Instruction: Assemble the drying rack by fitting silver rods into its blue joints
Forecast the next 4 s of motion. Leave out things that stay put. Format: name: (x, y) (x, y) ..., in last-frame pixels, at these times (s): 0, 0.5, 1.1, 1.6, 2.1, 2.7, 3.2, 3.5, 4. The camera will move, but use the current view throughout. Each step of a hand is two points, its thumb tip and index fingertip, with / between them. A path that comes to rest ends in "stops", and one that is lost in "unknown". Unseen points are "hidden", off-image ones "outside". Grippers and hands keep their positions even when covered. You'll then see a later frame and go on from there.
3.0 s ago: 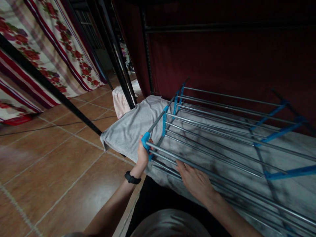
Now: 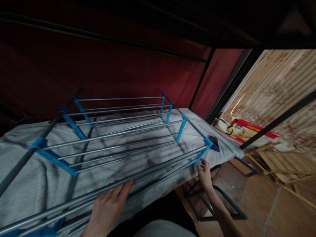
right hand: (198, 165)/(199, 161) (191, 164)/(192, 167) stops

